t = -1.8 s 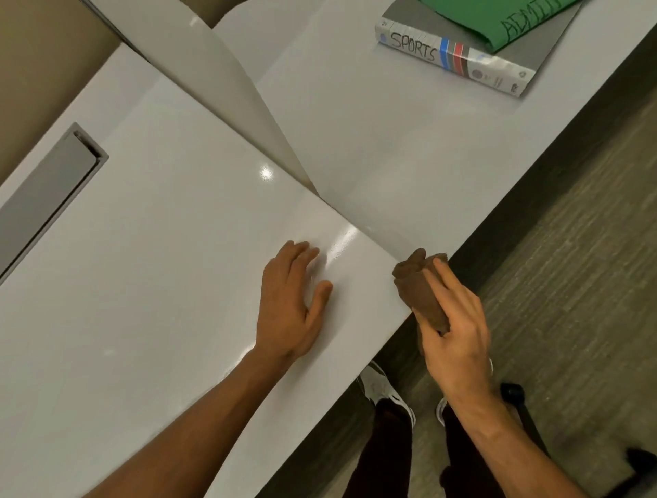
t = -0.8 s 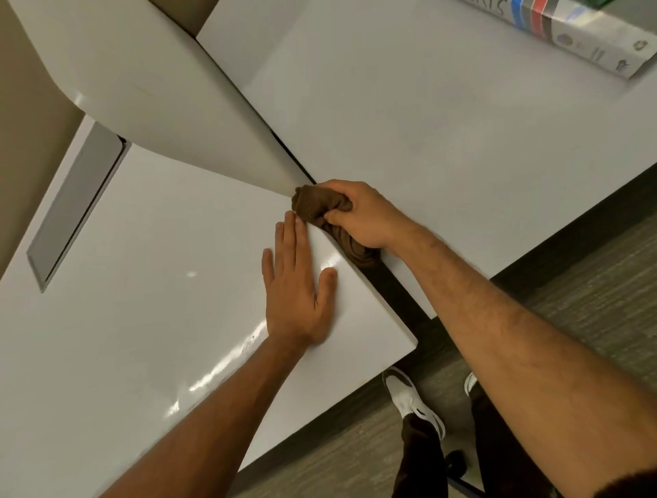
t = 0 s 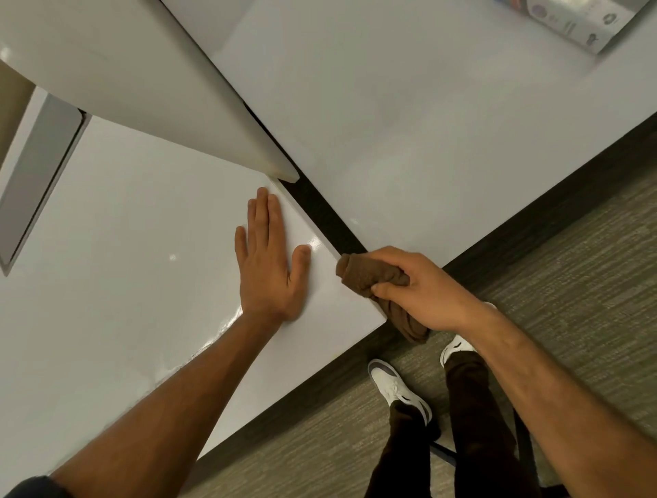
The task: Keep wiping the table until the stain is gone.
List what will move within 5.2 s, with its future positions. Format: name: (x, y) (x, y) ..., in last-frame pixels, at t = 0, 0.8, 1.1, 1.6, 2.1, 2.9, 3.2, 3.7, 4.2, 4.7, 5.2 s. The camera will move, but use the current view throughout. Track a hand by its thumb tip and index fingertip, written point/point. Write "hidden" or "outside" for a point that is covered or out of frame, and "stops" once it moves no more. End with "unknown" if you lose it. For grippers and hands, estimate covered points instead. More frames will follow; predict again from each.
brown rag: (376, 282) (293, 199) (298, 208) (326, 239) (349, 231) (312, 216) (342, 252) (379, 304) (320, 379) (286, 428) (319, 371)
left hand: (303, 241)/(268, 198) (301, 239)/(269, 199) (301, 239)/(270, 197) (301, 239)/(270, 198) (302, 242)/(268, 198) (298, 239)/(269, 198) (297, 241)/(268, 198) (293, 262)/(283, 220) (254, 352)/(257, 309) (257, 351)/(257, 308) (257, 347)/(258, 308)
right hand: (374, 288)/(355, 261) (286, 201)/(277, 169) (281, 196)/(278, 178) (313, 242)/(309, 212) (337, 191)/(333, 186) (302, 208)/(305, 196) (330, 249)/(331, 231) (374, 303)/(385, 277) (301, 375)/(337, 364) (286, 417)/(308, 411) (298, 376)/(349, 364)

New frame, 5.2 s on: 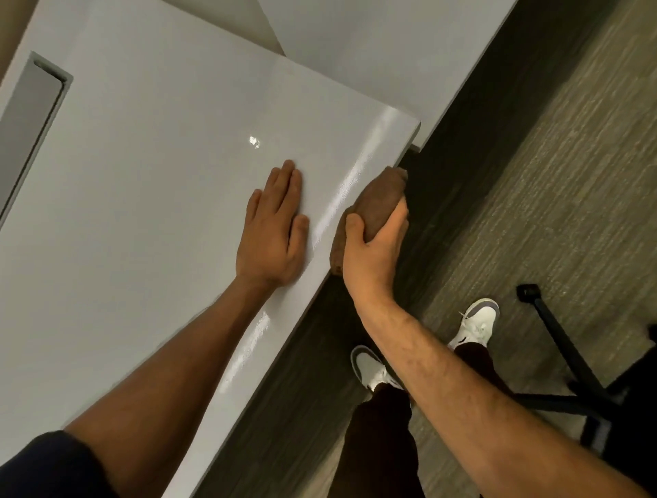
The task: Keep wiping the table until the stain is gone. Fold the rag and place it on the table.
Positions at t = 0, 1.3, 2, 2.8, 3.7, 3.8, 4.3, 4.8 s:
brown rag: (371, 211) (272, 252) (226, 175) (243, 104) (85, 247) (112, 268) (252, 335) (279, 324)
left hand: (301, 212)/(292, 171) (173, 283)/(151, 251) (156, 296)/(125, 273) (140, 296)/(105, 289) (92, 307)/(75, 306) (74, 315)/(68, 311) (162, 354)/(137, 339) (204, 398)/(174, 358)
right hand: (352, 219)/(398, 193) (248, 285)/(268, 228) (222, 213)/(221, 162) (239, 131)/(244, 84) (114, 265)/(81, 251) (138, 286)/(103, 275) (291, 338)/(241, 353) (310, 320)/(246, 288)

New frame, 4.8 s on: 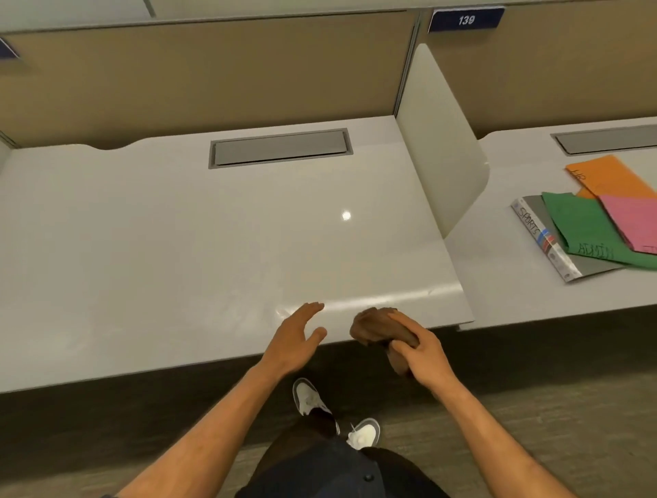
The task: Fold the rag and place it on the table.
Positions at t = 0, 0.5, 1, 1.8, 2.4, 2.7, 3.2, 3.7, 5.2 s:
brown rag: (385, 332) (359, 310) (302, 275) (337, 200) (335, 145) (337, 193) (338, 237) (335, 223) (340, 224)
left hand: (324, 326)/(322, 302) (346, 297)/(344, 281) (322, 237)/(316, 235) (318, 197)/(320, 176) (312, 143)/(315, 131) (318, 228)/(321, 218) (318, 275)/(323, 262) (305, 212)/(305, 204) (324, 232)/(320, 226)
right hand: (394, 341)/(390, 311) (364, 318)/(373, 283) (333, 250)/(335, 239) (348, 176)/(335, 183) (372, 139)/(355, 139) (376, 224)/(364, 224) (371, 261)/(365, 261) (362, 202)/(356, 196) (362, 270)/(361, 243)

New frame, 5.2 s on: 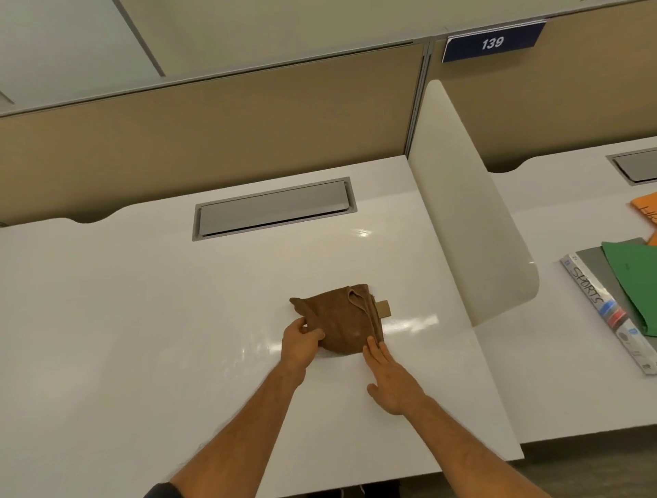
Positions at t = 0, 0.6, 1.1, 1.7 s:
brown rag: (340, 319) (360, 317) (360, 317) (397, 258)
left hand: (319, 335)/(315, 323) (347, 337)/(329, 325) (354, 338)/(346, 331) (393, 270)/(389, 258)
right hand: (369, 381)/(367, 342) (395, 338)/(392, 329) (375, 329)/(381, 326) (415, 260)/(419, 248)

